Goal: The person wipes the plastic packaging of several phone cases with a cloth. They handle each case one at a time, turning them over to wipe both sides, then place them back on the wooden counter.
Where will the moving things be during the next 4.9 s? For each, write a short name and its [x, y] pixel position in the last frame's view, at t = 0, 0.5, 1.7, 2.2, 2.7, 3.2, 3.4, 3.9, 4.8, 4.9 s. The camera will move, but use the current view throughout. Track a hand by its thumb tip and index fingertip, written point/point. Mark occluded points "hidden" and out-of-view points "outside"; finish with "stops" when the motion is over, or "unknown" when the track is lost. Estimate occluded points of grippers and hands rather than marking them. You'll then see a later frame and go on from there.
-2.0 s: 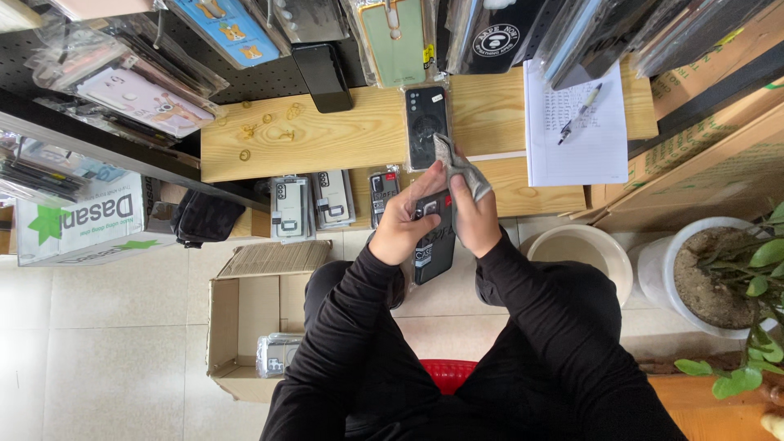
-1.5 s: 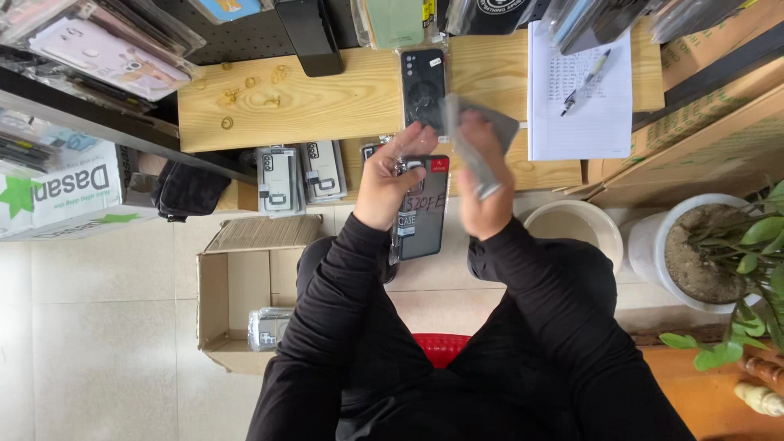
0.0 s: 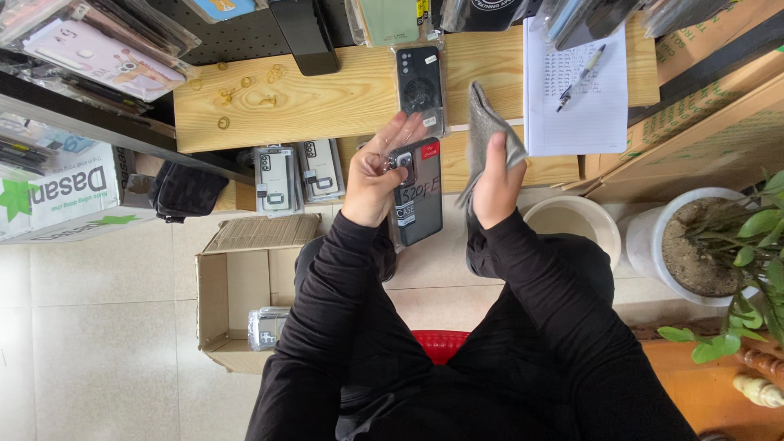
black-rimmed translucent phone case in plastic sleeve marked S20FE: [416, 191] [423, 214] [412, 188] [430, 211] [425, 204] [423, 203] [422, 196] [421, 198] [395, 134] [382, 128]
grey cleaning cloth: [489, 135] [431, 164] [480, 146] [449, 144] [499, 132] [458, 138] [462, 145] [427, 154] [405, 168] [400, 171]
left hand: [412, 179]/[404, 121] [426, 205]/[435, 167] [406, 185]/[406, 119] [424, 203]/[439, 142] [426, 178]/[425, 133] [426, 178]/[421, 132] [416, 161]/[415, 127] [398, 145]/[418, 147] [366, 138]/[368, 110] [351, 134]/[355, 108]
right hand: [502, 135]/[488, 124] [430, 202]/[408, 162] [493, 146]/[454, 115] [446, 156]/[447, 120] [503, 133]/[495, 109] [451, 149]/[443, 120] [473, 137]/[460, 126] [402, 193]/[400, 148] [386, 218]/[373, 183] [384, 223]/[370, 194]

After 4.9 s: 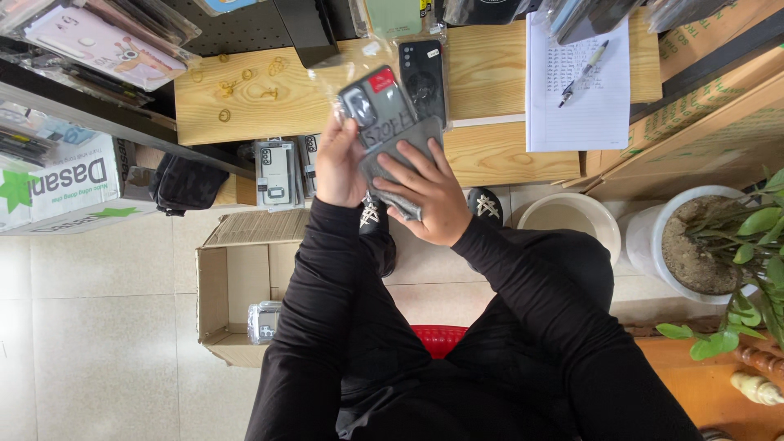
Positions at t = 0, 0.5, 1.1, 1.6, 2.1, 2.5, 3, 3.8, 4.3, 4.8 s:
black-rimmed translucent phone case in plastic sleeve marked S20FE: [383, 120] [362, 119] [414, 122] [342, 103] [390, 109] [408, 121] [374, 109] [407, 137] [455, 194] [382, 122]
grey cleaning cloth: [402, 164] [445, 168] [420, 148] [430, 171] [449, 156] [477, 137] [437, 171] [411, 184] [472, 125] [492, 124]
left hand: [353, 127]/[357, 100] [335, 116]/[336, 93] [382, 130]/[395, 104] [312, 115]/[304, 87] [405, 133]/[406, 119] [420, 152]/[421, 140] [386, 141]/[390, 139] [371, 142]/[410, 129] [468, 201]/[465, 149] [372, 137]/[364, 106]
right hand: [385, 215]/[371, 186] [471, 136]/[474, 143] [399, 199]/[386, 152] [437, 163]/[422, 137] [460, 146]/[457, 132] [494, 125]/[468, 104] [464, 144]/[457, 135] [393, 241]/[376, 189] [469, 146]/[467, 100] [505, 142]/[474, 89]

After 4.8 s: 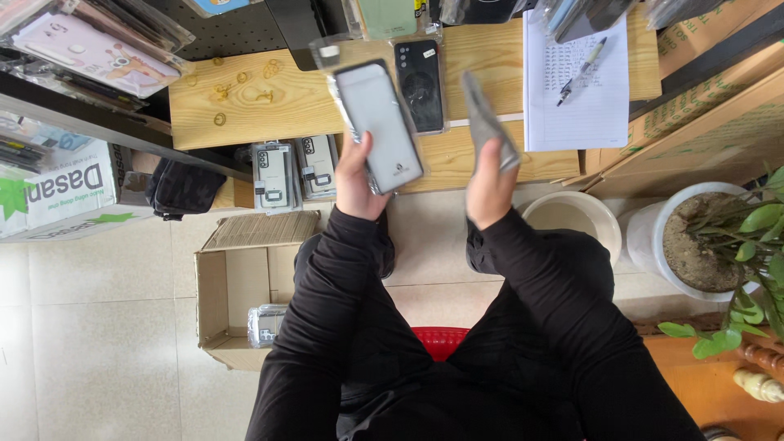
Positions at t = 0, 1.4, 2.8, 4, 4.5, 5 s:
black-rimmed translucent phone case in plastic sleeve marked S20FE: [377, 125] [358, 122] [415, 134] [393, 129] [414, 138] [466, 188]
grey cleaning cloth: [488, 126] [411, 184] [416, 178] [444, 164] [428, 168] [483, 123]
left hand: [367, 140]/[359, 109] [339, 131]/[347, 107] [375, 144]/[413, 129] [377, 128]/[375, 94] [411, 160]/[414, 127] [468, 198]/[466, 146]
right hand: [501, 144]/[469, 91] [400, 209]/[401, 167] [388, 219]/[381, 169] [455, 189]/[431, 141] [430, 193]/[417, 143] [480, 130]/[470, 92]

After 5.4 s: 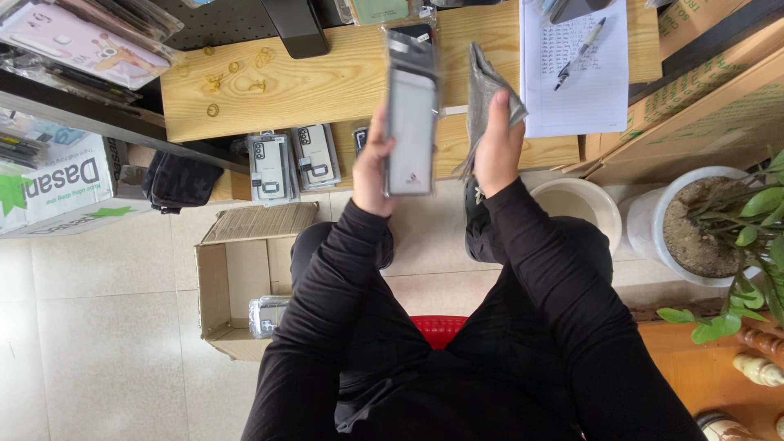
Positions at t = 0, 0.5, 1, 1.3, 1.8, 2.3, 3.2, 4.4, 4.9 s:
black-rimmed translucent phone case in plastic sleeve marked S20FE: [410, 130] [415, 110] [447, 167] [418, 132] [380, 102] [410, 126] [385, 116] [365, 108] [427, 142]
grey cleaning cloth: [489, 102] [410, 147] [472, 99] [487, 102] [449, 149] [463, 129] [446, 134] [414, 148] [470, 108]
left hand: [398, 149]/[396, 92] [382, 132]/[399, 104] [438, 168]/[446, 126] [395, 141]/[399, 98] [386, 128]/[382, 106] [428, 142]/[425, 130] [404, 134]/[399, 123] [367, 117]/[370, 109] [427, 155]/[431, 151]
right hand: [504, 99]/[498, 85] [388, 183]/[386, 131] [472, 108]/[467, 68] [503, 85]/[495, 80] [468, 118]/[449, 113] [471, 124]/[464, 111] [456, 121]/[443, 113] [410, 179]/[407, 136] [474, 123]/[469, 80]

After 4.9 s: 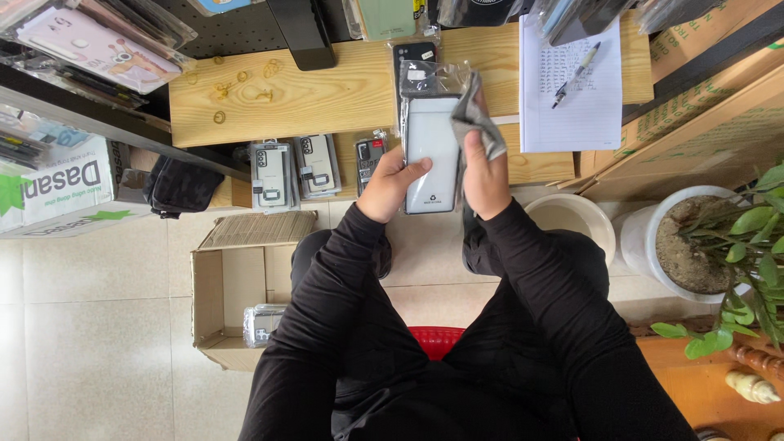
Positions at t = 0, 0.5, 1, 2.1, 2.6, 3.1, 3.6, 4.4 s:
black-rimmed translucent phone case in plastic sleeve marked S20FE: [431, 153] [395, 125] [443, 181] hidden [423, 177] [419, 168] [426, 191] [426, 208]
grey cleaning cloth: [474, 121] [402, 178] [449, 132] [419, 170] [454, 144] [480, 133] [443, 136] [434, 145]
left hand: [431, 165]/[435, 162] [371, 122]/[406, 112] [431, 164]/[446, 141] [427, 170]/[427, 137] [427, 176]/[426, 140] [421, 173]/[427, 123] [433, 188]/[448, 138] [426, 179]/[426, 143]
right hand: [477, 135]/[474, 95] [386, 229]/[375, 175] [435, 161]/[435, 110] [399, 206]/[386, 172] [458, 155]/[444, 126] [496, 123]/[479, 113] [444, 151]/[442, 115] [431, 174]/[414, 147]

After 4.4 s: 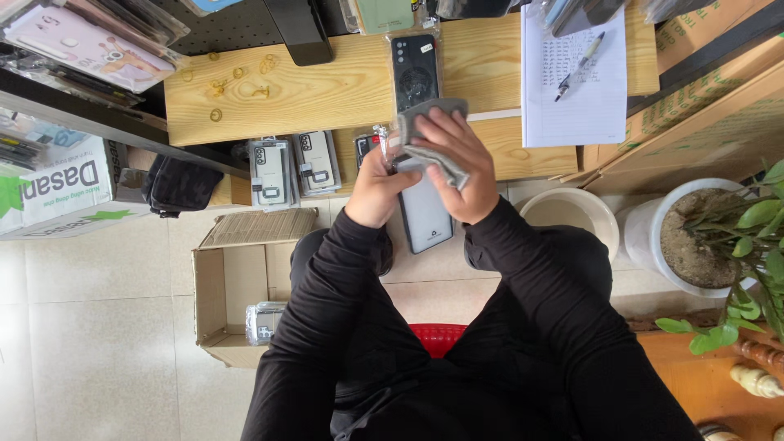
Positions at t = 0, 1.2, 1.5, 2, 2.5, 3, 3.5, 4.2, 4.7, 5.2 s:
black-rimmed translucent phone case in plastic sleeve marked S20FE: [425, 206] [408, 185] [419, 198] [435, 201] [428, 212] [428, 216] [408, 203] [419, 205] [420, 208] [409, 195]
grey cleaning cloth: [432, 142] [464, 145] [429, 149] [457, 122] [425, 150] [427, 149] [445, 145] [419, 147] [419, 151] [447, 139]
left hand: [425, 177]/[425, 140] [405, 169]/[404, 114] [427, 161]/[435, 126] [433, 187]/[439, 127] [430, 176]/[434, 150] [430, 183]/[433, 160] [404, 175]/[401, 115] [423, 164]/[431, 144] [429, 175]/[434, 163] [407, 172]/[401, 108]
right hand: [430, 172]/[412, 145] [487, 141]/[469, 135] [425, 172]/[419, 130] [461, 128]/[446, 120] [413, 192]/[394, 154] [418, 187]/[396, 158] [446, 158]/[425, 140] [424, 180]/[395, 148] [416, 195]/[388, 157] [454, 151]/[429, 125]

